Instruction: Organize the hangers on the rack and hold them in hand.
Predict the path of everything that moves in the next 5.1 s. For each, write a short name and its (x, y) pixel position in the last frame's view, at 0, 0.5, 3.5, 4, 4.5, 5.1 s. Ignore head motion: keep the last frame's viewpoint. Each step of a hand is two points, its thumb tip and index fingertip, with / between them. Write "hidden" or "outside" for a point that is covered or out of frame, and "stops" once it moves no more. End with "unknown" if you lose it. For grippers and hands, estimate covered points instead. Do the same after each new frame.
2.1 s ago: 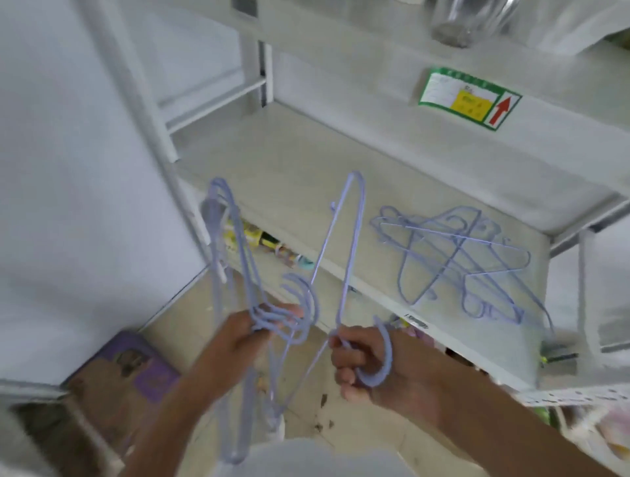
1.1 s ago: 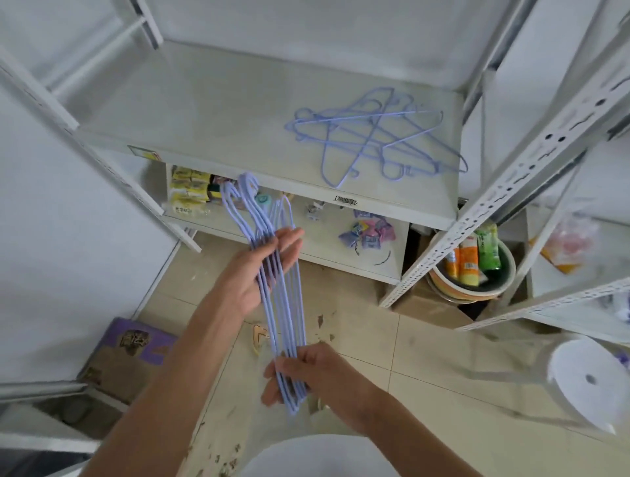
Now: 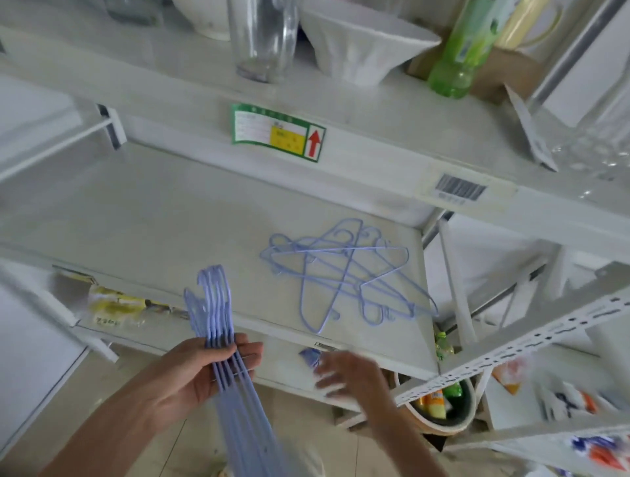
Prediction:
bunch of lavender hangers: (236, 393) (176, 352) hidden hidden (282, 421) (278, 397)
lavender plastic hanger: (354, 262) (354, 262) hidden hidden (370, 271) (295, 387)
lavender plastic hanger: (389, 268) (389, 268) (389, 268) (389, 268) (364, 269) (288, 389)
left hand: (235, 351)/(248, 345) (181, 343)/(200, 332) unknown
right hand: (335, 364)/(323, 366) (357, 288)/(359, 263) unknown

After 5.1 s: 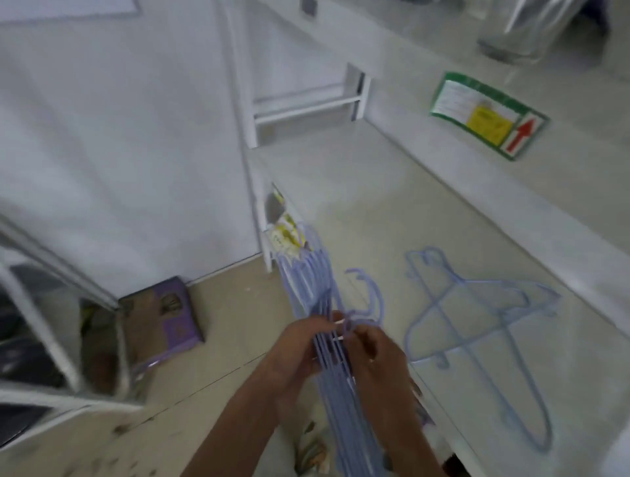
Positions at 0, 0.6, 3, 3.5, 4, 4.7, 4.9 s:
bunch of lavender hangers: (333, 364) (273, 350) hidden (301, 342) (275, 349) (264, 315) (259, 309)
lavender plastic hanger: (354, 379) (296, 355) hidden hidden hidden hidden hidden
lavender plastic hanger: (348, 374) (291, 363) hidden hidden hidden hidden hidden
lavender plastic hanger: (487, 339) (487, 339) (479, 328) (476, 322) (473, 315) (344, 251) (286, 303)
lavender plastic hanger: (472, 315) (472, 315) (472, 315) (472, 315) (474, 318) (343, 254) (284, 304)
left hand: (339, 331)/(351, 322) (283, 307)/(285, 300) unknown
right hand: (347, 331)/(342, 336) (292, 303)/(286, 314) (515, 338)/(527, 331) unknown

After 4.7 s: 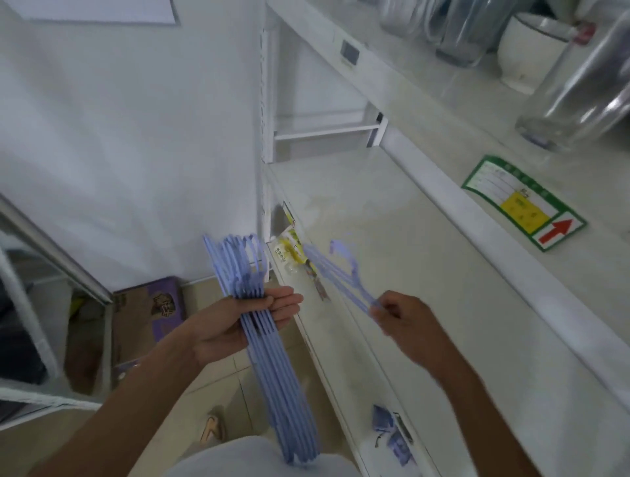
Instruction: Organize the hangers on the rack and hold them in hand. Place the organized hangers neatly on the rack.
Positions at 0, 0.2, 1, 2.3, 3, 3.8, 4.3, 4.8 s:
bunch of lavender hangers: (266, 349) (262, 342) (241, 339) outside hidden outside (442, 352) (427, 360)
lavender plastic hanger: (354, 295) (292, 341) hidden hidden hidden hidden hidden hidden
lavender plastic hanger: (352, 298) (288, 341) hidden hidden hidden hidden hidden hidden
left hand: (272, 304)/(292, 295) (272, 299)/(292, 296) (266, 312)/(286, 318) outside outside outside/(342, 452) (447, 319)/(456, 318) (449, 323)/(437, 320)
right hand: (374, 309)/(378, 321) (290, 312)/(287, 324) (186, 422)/(181, 421) unknown

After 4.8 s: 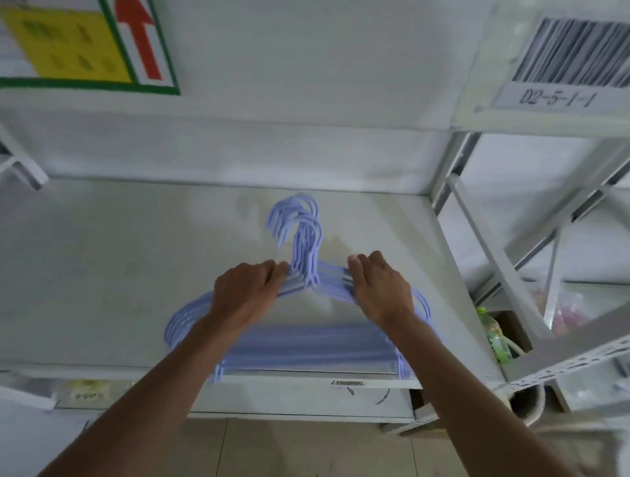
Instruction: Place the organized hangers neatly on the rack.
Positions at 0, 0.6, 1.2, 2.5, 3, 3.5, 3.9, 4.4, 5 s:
bunch of lavender hangers: (305, 315) (314, 278) (316, 272) (309, 297) (313, 302) (170, 347) outside outside outside
left hand: (283, 268)/(276, 275) (280, 252)/(263, 263) (295, 240)/(292, 248) (298, 288)/(267, 277) (252, 305)/(220, 303) (32, 380)/outside outside outside outside
right hand: (358, 262)/(358, 271) (374, 237)/(375, 234) (363, 243)/(363, 247) (362, 296)/(387, 291) (358, 302)/(389, 297) (216, 277)/(288, 269) outside/(104, 349) outside/(81, 293) (15, 230)/(80, 244)

